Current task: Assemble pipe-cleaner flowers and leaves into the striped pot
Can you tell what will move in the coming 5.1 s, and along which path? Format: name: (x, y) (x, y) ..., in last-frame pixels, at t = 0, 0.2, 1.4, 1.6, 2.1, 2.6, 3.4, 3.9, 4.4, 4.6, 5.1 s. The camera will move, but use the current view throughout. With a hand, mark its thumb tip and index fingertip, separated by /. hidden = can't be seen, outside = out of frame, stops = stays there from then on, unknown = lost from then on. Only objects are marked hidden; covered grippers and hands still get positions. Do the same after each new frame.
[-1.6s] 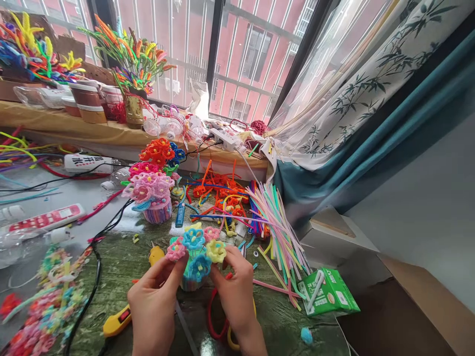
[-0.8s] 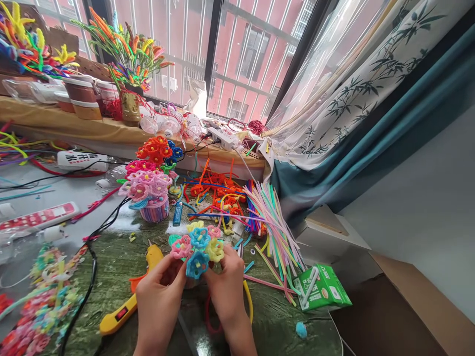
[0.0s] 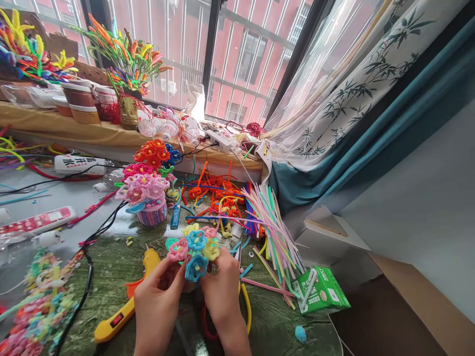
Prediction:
striped pot with blue, yellow and pink pipe-cleaner flowers: (194, 256) (192, 258) (190, 258) (191, 257) (191, 257) (193, 256) (195, 258) (187, 275) (192, 264) stops
left hand: (202, 268)/(188, 259) (186, 263)/(178, 257) (181, 258)/(185, 259) (188, 261)/(185, 265) (186, 260)/(187, 265) (189, 258)/(188, 266) (177, 264)/(180, 259) (158, 273)/(169, 252) (194, 280)/(191, 241) (181, 277)/(184, 256) (182, 285)/(187, 252)
right hand: (195, 261)/(195, 273) (200, 265)/(199, 268) (176, 284)/(175, 276) (178, 288)/(181, 291) (178, 290)/(176, 283) (173, 287)/(175, 257) (167, 276)/(185, 253) (169, 300)/(194, 263) (194, 270)/(206, 237) (196, 269)/(207, 237) (193, 284)/(213, 238)

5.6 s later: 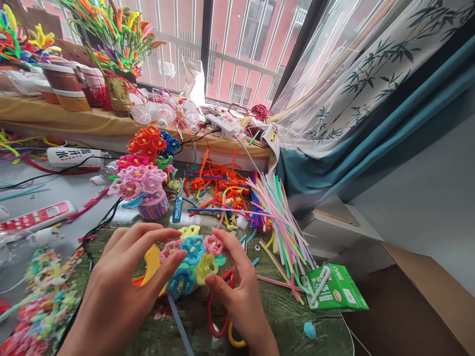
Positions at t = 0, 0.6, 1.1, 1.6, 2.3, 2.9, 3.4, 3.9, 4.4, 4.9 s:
striped pot with blue, yellow and pink pipe-cleaner flowers: (191, 263) (190, 263) (190, 263) (194, 259) (201, 241) (193, 232) (192, 268) (192, 260) (196, 240) (196, 241)
left hand: (184, 256)/(180, 238) (188, 249)/(186, 236) (151, 244)/(153, 229) (176, 288)/(168, 262) (180, 269)/(163, 234) (166, 273)/(162, 254) (124, 287)/(124, 269) (119, 289)/(122, 269) (125, 289)/(129, 271) (127, 292)/(134, 271)
right hand: (204, 277)/(214, 233) (201, 273)/(209, 235) (198, 292)/(228, 256) (175, 292)/(183, 268) (180, 269)/(195, 247) (173, 258)/(189, 238) (163, 296)/(174, 266) (177, 285)/(182, 266) (173, 268)/(189, 245) (176, 267)/(192, 249)

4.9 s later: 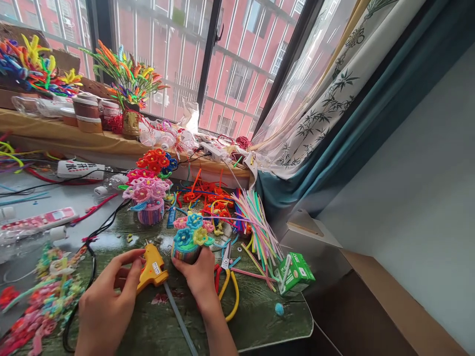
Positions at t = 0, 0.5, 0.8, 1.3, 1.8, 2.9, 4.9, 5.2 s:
striped pot with blue, yellow and pink pipe-cleaner flowers: (190, 240) (188, 243) (189, 243) (188, 231) (187, 234) (227, 242) (203, 244) (197, 243)
green pipe-cleaner leaf: hidden hidden hidden hidden hidden (191, 223) (184, 242) (178, 236)
left hand: (145, 261)/(144, 256) (140, 263)/(140, 255) (149, 265)/(149, 258) (144, 264)/(146, 259) (148, 267)/(150, 259) (191, 227)/(189, 229) (171, 247)/(190, 245) (166, 240)/(183, 238)
right hand: (173, 261)/(186, 247) (192, 273)/(207, 248) (184, 269)/(197, 250) (173, 253)/(183, 241) (176, 262)/(181, 242) (217, 266)/(222, 252) (194, 280)/(201, 242) (186, 279)/(197, 242)

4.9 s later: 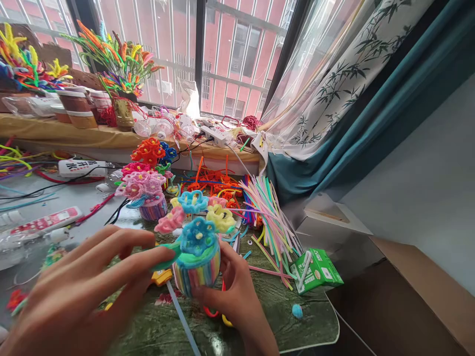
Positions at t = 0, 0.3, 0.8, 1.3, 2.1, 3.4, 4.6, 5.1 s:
striped pot with blue, yellow and pink pipe-cleaner flowers: (197, 249) (192, 248) (190, 243) (192, 239) (191, 244) (192, 243) (183, 211) (179, 214)
green pipe-cleaner leaf: (166, 255) (159, 246) (165, 234) (170, 232) (171, 235) (172, 238) (161, 199) (158, 205)
left hand: (148, 264)/(173, 259) (144, 253)/(166, 248) (154, 251)/(150, 217) (180, 243)/(177, 233) (182, 237)/(180, 241) (182, 244)/(179, 240) (154, 215)/(155, 208) (158, 203)/(157, 206)
right hand: (185, 297)/(197, 246) (177, 294)/(193, 245) (171, 282)/(193, 244) (176, 266)/(194, 244) (204, 236)/(206, 232) (183, 269)/(196, 243) (172, 231)/(186, 215) (167, 237)/(181, 223)

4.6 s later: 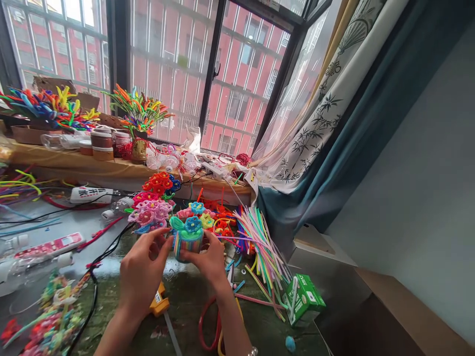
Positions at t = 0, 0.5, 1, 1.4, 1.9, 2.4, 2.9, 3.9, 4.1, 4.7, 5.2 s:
green pipe-cleaner leaf: (176, 223) (173, 229) (170, 234) hidden hidden hidden hidden hidden hidden hidden hidden
left hand: (172, 236)/(169, 231) (174, 226)/(171, 229) (173, 233)/(171, 225) (195, 246)/(198, 236) (191, 244)/(193, 237) (185, 245)/(197, 234) (185, 254)/(190, 232) (175, 243)/(180, 230) stops
right hand: (179, 254)/(191, 240) (173, 260)/(186, 248) (175, 261)/(188, 245) (181, 259)/(191, 251) (180, 260)/(191, 246) (178, 262)/(191, 252) (178, 262)/(192, 250) (175, 264)/(188, 249) (174, 263)/(188, 248) (174, 264)/(188, 250) (176, 263)/(189, 251)

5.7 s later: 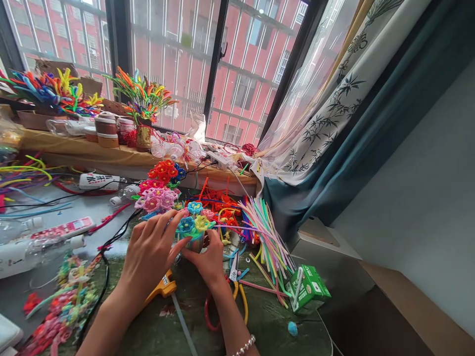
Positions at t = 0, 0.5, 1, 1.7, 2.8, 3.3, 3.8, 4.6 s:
yellow hot glue gun: (163, 284) (163, 284) (163, 284) (163, 284) (163, 284) (160, 276) (133, 266) (136, 257)
left hand: (187, 235)/(185, 212) (179, 240)/(177, 238) (188, 229)/(178, 244) (173, 222)/(166, 221) (165, 238)/(162, 234) (147, 301)/(154, 292) (128, 279)/(121, 296) (141, 275)/(114, 313)
right hand: (183, 249)/(195, 240) (183, 242)/(196, 230) (189, 240)/(194, 240) (180, 245)/(194, 234) (183, 240)/(198, 228) (189, 247)/(203, 234) (177, 249)/(195, 227) (174, 253)/(191, 237)

